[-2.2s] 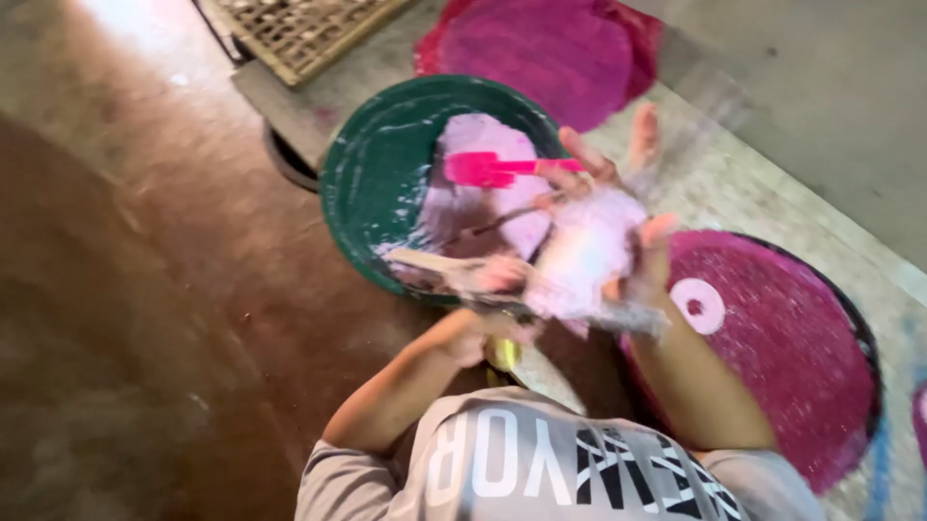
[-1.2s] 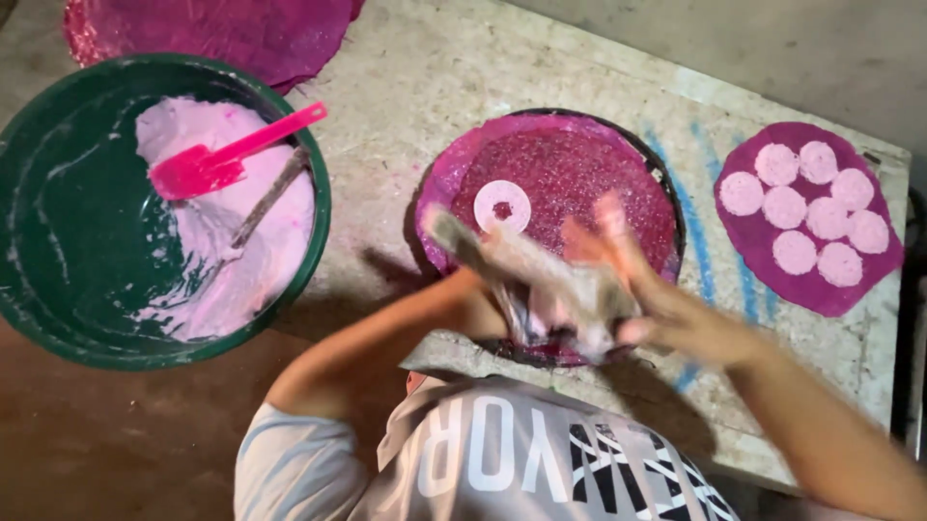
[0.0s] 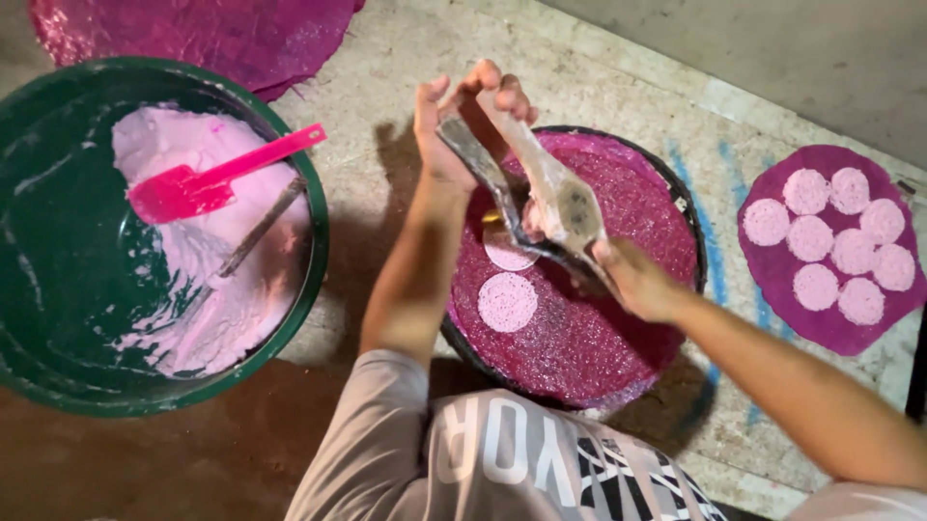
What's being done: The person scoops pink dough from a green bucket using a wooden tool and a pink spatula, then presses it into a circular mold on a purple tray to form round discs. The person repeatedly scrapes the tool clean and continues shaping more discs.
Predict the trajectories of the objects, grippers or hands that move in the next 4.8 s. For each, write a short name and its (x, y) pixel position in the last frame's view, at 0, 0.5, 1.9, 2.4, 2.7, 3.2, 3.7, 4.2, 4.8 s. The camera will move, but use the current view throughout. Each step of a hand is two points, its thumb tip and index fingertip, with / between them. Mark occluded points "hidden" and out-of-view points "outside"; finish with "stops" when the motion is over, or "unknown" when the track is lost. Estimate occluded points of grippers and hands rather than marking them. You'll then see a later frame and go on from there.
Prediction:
wooden dough press with brass tube: (543, 210) (718, 316) (729, 308) (567, 248) (519, 223) (525, 203) (541, 221) (518, 205) (706, 297)
left hand: (447, 85)/(492, 91) (459, 229)/(464, 200) (535, 269)/(507, 190) (436, 144)/(471, 153) (386, 142)/(405, 157) (412, 124)/(429, 138) (430, 138)/(443, 149) (409, 126)/(433, 132) (507, 297)/(522, 213)
right hand: (603, 244)/(589, 279) (701, 440)/(646, 344) (721, 423)/(680, 336) (639, 250)/(617, 306) (574, 237)/(601, 291) (582, 226)/(595, 262) (586, 234)/(603, 284) (572, 226)/(583, 247) (733, 385)/(653, 339)

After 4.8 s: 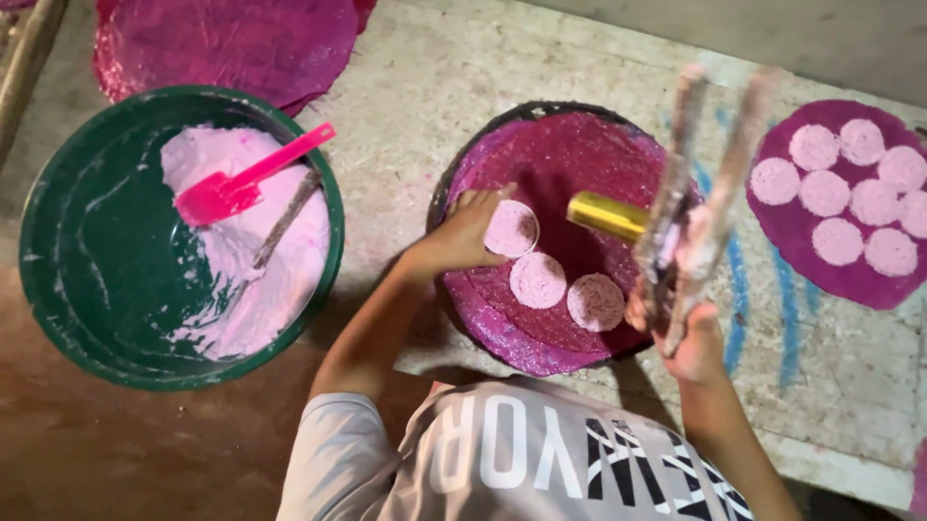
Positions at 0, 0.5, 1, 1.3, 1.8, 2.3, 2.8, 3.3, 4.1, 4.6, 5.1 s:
wooden dough press with brass tube: (684, 232) (816, 275) (764, 262) (741, 266) (559, 250) (500, 216) (498, 200) (536, 185) outside (297, 419) (140, 317)
white ring mold: (510, 229) (547, 146) (547, 146) (497, 231) (497, 243) stops
round tray lined with purple sheets: (562, 237) (581, 228) (578, 248) (566, 246) stops
left hand: (505, 261)/(512, 181) (488, 148)/(493, 125) (465, 267)/(447, 234) (494, 264)/(496, 260) (481, 185)/(499, 155) (395, 156)/(411, 171) (401, 144)/(415, 161) (435, 129)/(447, 145) outside/(445, 493) (245, 461)/(295, 413) (162, 313)/(161, 297)
right hand: (713, 308)/(642, 281) (821, 357)/(728, 309) (779, 341)/(691, 310) (763, 345)/(675, 312) (626, 267)/(601, 301) (547, 216)/(583, 260) (544, 204)/(564, 222) (590, 188)/(612, 222) outside (447, 372)/(441, 344) (288, 204)/(268, 185)

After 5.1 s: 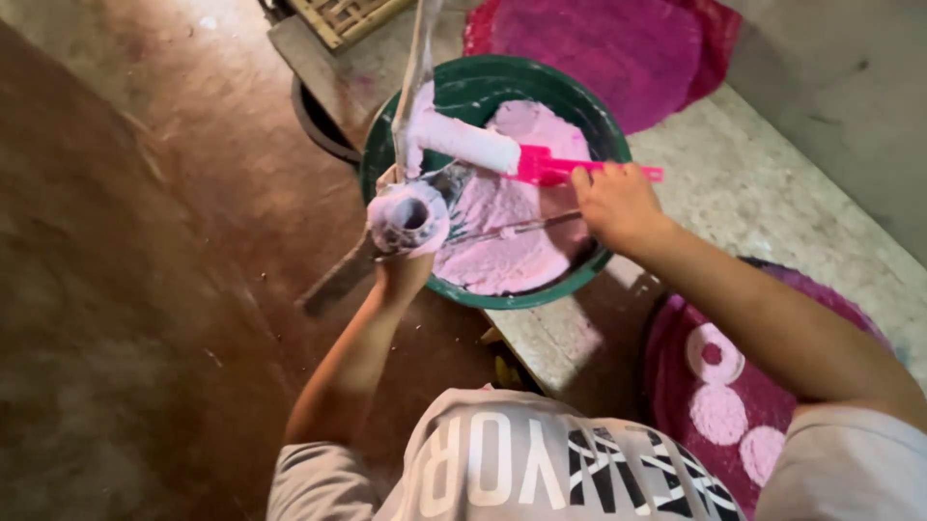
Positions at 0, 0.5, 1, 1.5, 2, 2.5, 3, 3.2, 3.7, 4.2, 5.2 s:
wooden dough press with brass tube: (408, 203) (405, 192) (409, 199) (401, 173) (501, 240) (506, 238) (504, 231) (465, 223) (430, 193) (438, 163) (452, 162)
dough-covered scraper with wooden handle: (558, 220) (571, 187) (535, 225) (600, 216) (612, 266) (615, 272) (620, 270) (654, 281) (637, 267) (553, 267) (582, 229)
left hand: (428, 212)/(427, 200) (429, 198)/(421, 183) (442, 199)/(429, 179) (443, 188)/(413, 141) (531, 266)/(523, 224) (536, 269)/(515, 250) (522, 266)/(520, 193) (497, 252)/(485, 185) (461, 206)/(439, 154) (458, 165)/(437, 128) (460, 162)/(428, 100)
right hand: (581, 206)/(580, 184) (587, 185)/(563, 157) (556, 242)/(543, 219) (653, 238)/(610, 219) (591, 271)/(572, 251) (608, 287)/(589, 257) (603, 286)/(586, 259) (690, 319)/(643, 266) (673, 303)/(631, 257) (583, 293)/(562, 250) (597, 261)/(577, 224)

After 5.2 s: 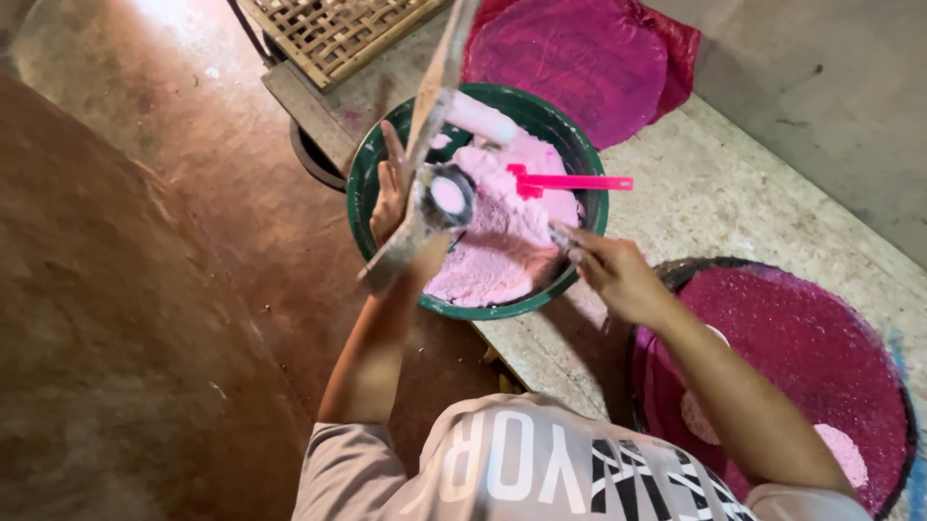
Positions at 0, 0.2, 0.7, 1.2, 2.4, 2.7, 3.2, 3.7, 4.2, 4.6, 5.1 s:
wooden dough press with brass tube: (432, 181) (444, 184) (466, 238) (463, 235) (408, 187) (428, 175) (455, 182) (330, 179) (616, 348) (707, 415) (829, 359)
dough-covered scraper with wooden handle: (555, 233) (552, 226) (563, 257) (574, 249) (516, 287) (515, 259) (546, 232) (525, 230) (507, 226) stops
left hand: (439, 181)/(406, 127) (430, 176)/(417, 131) (492, 243)/(486, 201) (484, 238)/(486, 198) (430, 189)/(408, 157) (440, 172)/(406, 131) (423, 180)/(406, 133) (374, 215)/(366, 186) (592, 378)/(602, 350) (683, 432)/(698, 391) (753, 254)/(866, 217)
right hand: (571, 261)/(549, 229) (572, 249)/(553, 218) (556, 267)/(541, 245) (550, 265)/(552, 257) (540, 291)/(521, 256) (533, 276)/(517, 238) (564, 244)/(541, 225) (557, 246)/(544, 190) (768, 348)/(793, 259) (777, 459)/(786, 433) (921, 459)/(786, 438)

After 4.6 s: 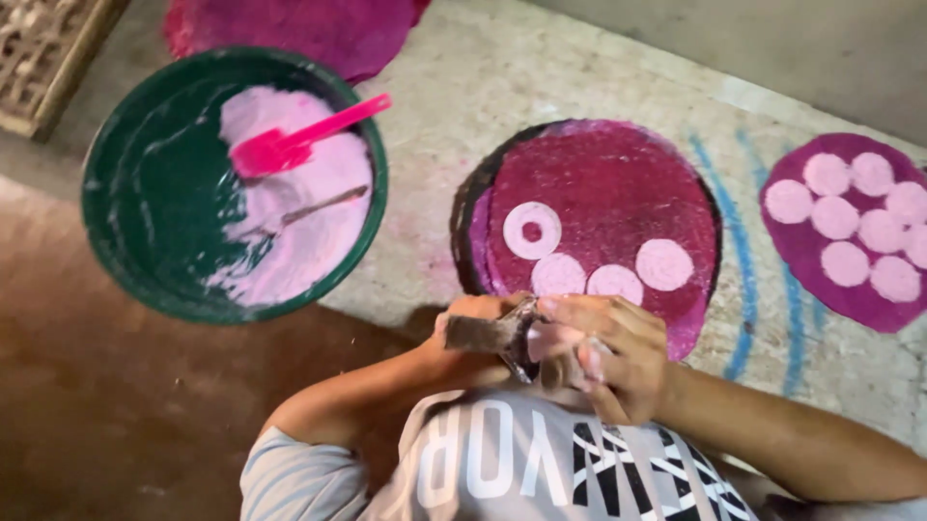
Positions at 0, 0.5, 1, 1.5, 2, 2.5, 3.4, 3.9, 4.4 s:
wooden dough press with brass tube: (529, 340) (623, 223) (598, 199) (592, 194) (611, 197) (691, 249) (762, 283) (771, 277) (757, 296)
white ring mold: (532, 232) (532, 232) (532, 232) (532, 232) (532, 232) (537, 235) (538, 235) (561, 176) (538, 225)
left hand: (534, 353)/(534, 307) (490, 166)/(576, 77) (514, 110)/(545, 101) (514, 91)/(546, 89) (516, 208)/(527, 177) (505, 254)/(521, 228) (538, 266)/(544, 187) (551, 200)/(544, 135) (476, 256)/(471, 235)
right hand: (577, 368)/(566, 346) (731, 269)/(641, 295) (672, 229)/(630, 263) (660, 234)/(635, 273) (671, 236)/(621, 239) (722, 322)/(664, 268) (776, 369)/(721, 301) (783, 363)/(734, 297) (774, 383)/(700, 323)

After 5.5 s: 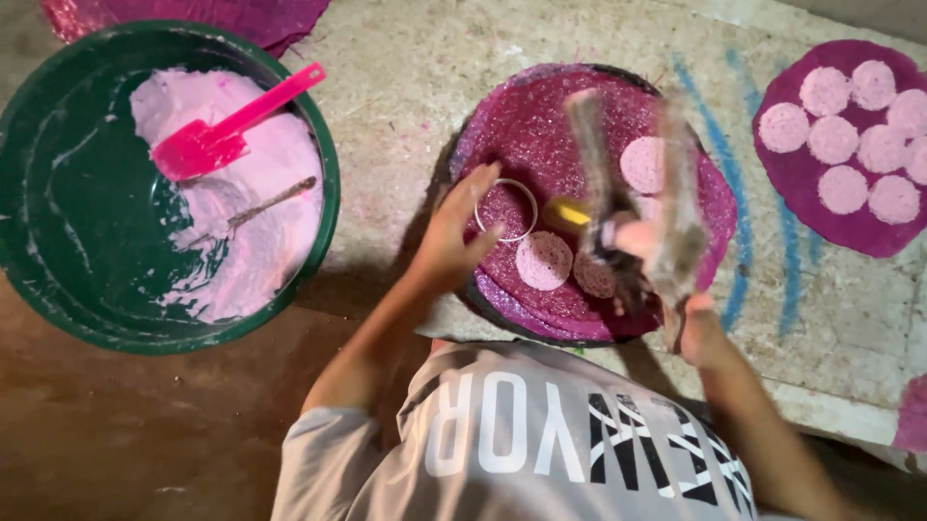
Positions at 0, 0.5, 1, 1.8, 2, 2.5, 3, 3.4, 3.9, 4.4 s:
wooden dough press with brass tube: (637, 224) (567, 179) (520, 168) (516, 172) (529, 154) (535, 146) (589, 146) (618, 182) (712, 199) (783, 207)
white ring mold: (505, 210) (499, 209) (499, 209) (499, 209) (499, 209) (499, 209) (499, 209) (501, 215) (546, 193) (594, 200)
left hand: (492, 222)/(502, 167) (428, 96)/(451, 95) (391, 102)/(412, 104) (405, 87)/(424, 96) (410, 71)/(433, 81) (422, 69)/(462, 76) (461, 219)/(459, 162) (500, 252)/(507, 166) (542, 237)/(548, 145) (605, 189)/(607, 136)
right hand: (697, 291)/(623, 259) (649, 187)/(620, 245) (574, 180)/(595, 249) (571, 182)/(590, 242) (582, 171)/(605, 230) (588, 165)/(578, 180) (631, 189)/(603, 200) (665, 260)/(608, 222) (751, 278)/(676, 236) (808, 302)/(726, 268)

